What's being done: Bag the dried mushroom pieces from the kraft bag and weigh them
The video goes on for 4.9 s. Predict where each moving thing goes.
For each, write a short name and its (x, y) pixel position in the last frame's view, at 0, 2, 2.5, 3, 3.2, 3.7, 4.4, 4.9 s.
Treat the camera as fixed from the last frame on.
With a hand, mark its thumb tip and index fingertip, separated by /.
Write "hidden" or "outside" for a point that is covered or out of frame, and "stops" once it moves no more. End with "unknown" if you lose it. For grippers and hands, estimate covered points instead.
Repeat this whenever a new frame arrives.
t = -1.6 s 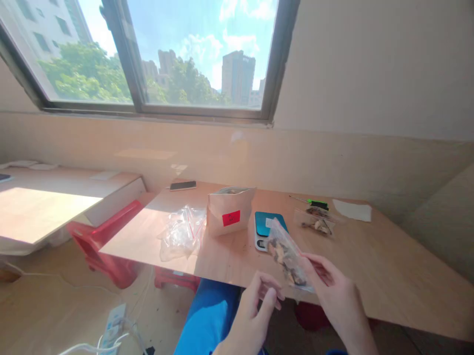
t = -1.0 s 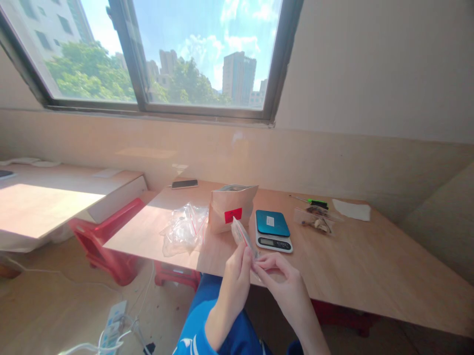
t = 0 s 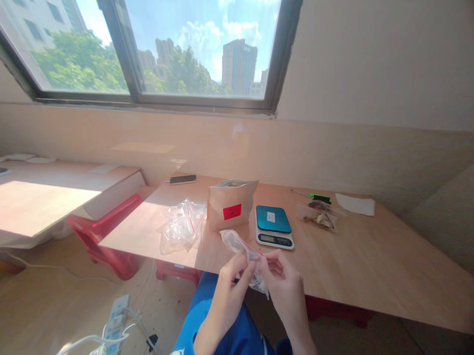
clear zip bag with red seal: (246, 259) (216, 235) (215, 232) (222, 235) (219, 234) (220, 236) (216, 237) (216, 237)
bunch of dried mushroom pieces: hidden hidden (232, 235) (233, 212) (240, 171) (230, 180) (228, 181) hidden
left hand: (255, 263)/(247, 282) (208, 241)/(198, 234) (204, 238)/(198, 233) (208, 238)/(212, 231) (207, 240)/(209, 232) (206, 241)/(207, 232) (202, 239)/(202, 230) (203, 239)/(201, 229)
right hand: (259, 256)/(261, 265) (227, 258)/(223, 249) (225, 242)/(223, 236) (241, 211)/(233, 207) (246, 177)/(238, 172) (239, 184)/(228, 180) stops

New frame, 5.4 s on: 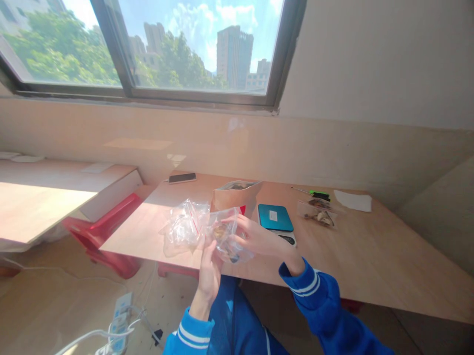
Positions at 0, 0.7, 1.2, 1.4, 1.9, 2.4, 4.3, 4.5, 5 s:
clear zip bag with red seal: (226, 235) (225, 239) (217, 235) (210, 236) (214, 231) (226, 235) (192, 219) (190, 224) (192, 229)
clear zip bag with red seal: (318, 217) (318, 217) (318, 217) (318, 217) (318, 217) (318, 217) (314, 236) (319, 247) (290, 236)
bunch of dried mushroom pieces: hidden (223, 235) (238, 219) (244, 181) hidden hidden hidden hidden hidden
left hand: (214, 238)/(215, 225) (221, 240)/(216, 226) (205, 237)/(202, 227) (194, 240)/(195, 228) (216, 253)/(195, 227) (223, 255)/(206, 226) (193, 217)/(193, 213) (191, 216)/(190, 213) (277, 248)/(276, 248)
right hand: (233, 235)/(220, 232) (231, 242)/(223, 232) (240, 220)/(240, 218) (249, 180)/(248, 177) (243, 187)/(233, 183) (231, 234)/(224, 236) (324, 224)/(321, 222) (325, 234)/(324, 233) (303, 236)/(300, 234)

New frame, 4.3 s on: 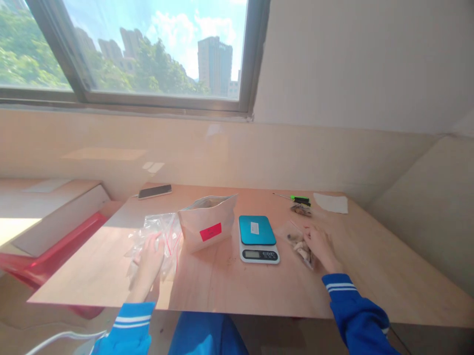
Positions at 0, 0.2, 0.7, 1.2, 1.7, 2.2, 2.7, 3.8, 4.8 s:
clear zip bag with red seal: (157, 247) (153, 255) (140, 273) hidden hidden hidden hidden hidden hidden
clear zip bag with red seal: (298, 246) (304, 258) (270, 269) (214, 305) (208, 326) (210, 333) (207, 332) (218, 306) (184, 302)
left hand: (161, 241)/(163, 235) (158, 241)/(158, 236) (250, 284)/(251, 282) (234, 292)/(234, 306) (223, 297)/(223, 318) (223, 303)/(223, 324) (225, 310)/(229, 323) (224, 302)/(214, 282) (197, 299)/(189, 269)
right hand: (306, 233)/(304, 230) (308, 243)/(307, 242) (281, 261)/(279, 256) (240, 303)/(229, 290) (233, 313)/(220, 305) (235, 306)/(226, 304) (235, 301)/(227, 296) (246, 288)/(243, 288) unknown

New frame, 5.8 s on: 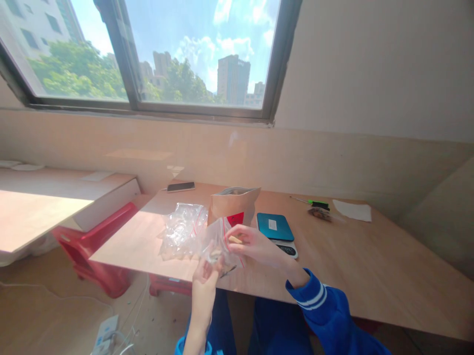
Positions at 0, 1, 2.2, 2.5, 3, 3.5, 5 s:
clear zip bag with red seal: (220, 249) (207, 249) (241, 240) (236, 237) (213, 229) (213, 228) (204, 224)
bunch of dried mushroom pieces: (233, 239) (236, 189) hidden hidden hidden hidden hidden
bunch of dried mushroom pieces: hidden hidden hidden (244, 243) (241, 184) hidden hidden
left hand: (222, 256)/(216, 243) (201, 255)/(198, 251) unknown
right hand: (228, 247)/(225, 243) (238, 192)/(232, 192) (247, 251)/(239, 246) (245, 245)/(237, 242) (244, 187)/(239, 182) (241, 197)/(232, 195) (235, 189)/(229, 187)

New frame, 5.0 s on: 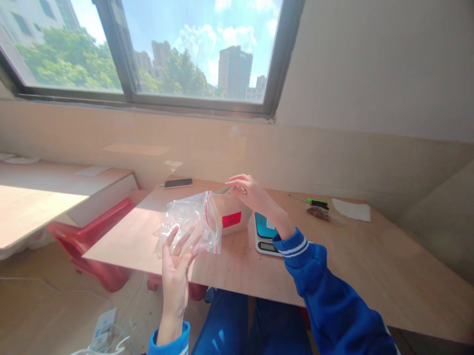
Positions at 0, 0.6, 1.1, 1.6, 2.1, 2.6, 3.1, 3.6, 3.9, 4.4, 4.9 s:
clear zip bag with red seal: (199, 225) (227, 235) (188, 224) (186, 230) (186, 238) hidden hidden hidden hidden hidden hidden
clear zip bag with red seal: (318, 212) (318, 212) (317, 211) (303, 231) (274, 274) (238, 258) (250, 282) (254, 287) (241, 296) (256, 292) (270, 271)
left hand: (191, 245)/(177, 226) (202, 250)/(195, 231) (169, 229)/(163, 220) (187, 231)/(189, 224) (253, 253)/(247, 244) (236, 249)/(223, 247) (247, 262)/(243, 275) (241, 265)/(240, 282) (236, 266)/(231, 286) (250, 273)/(246, 290) (241, 264)/(249, 261)
right hand: (232, 188)/(225, 186) (228, 204)/(226, 204) (316, 209)/(314, 206) unknown

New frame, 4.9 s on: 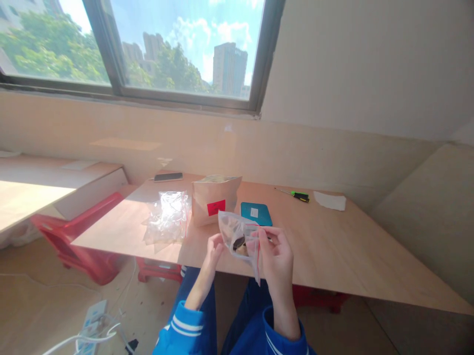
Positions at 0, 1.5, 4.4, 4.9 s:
clear zip bag with red seal: (241, 242) (225, 247) (223, 232) (211, 227)
left hand: (219, 241)/(229, 241) (221, 246)/(216, 237) (211, 241)/(203, 244) (201, 236)/(199, 232)
right hand: (259, 230)/(258, 233) (226, 240)/(223, 233) unknown

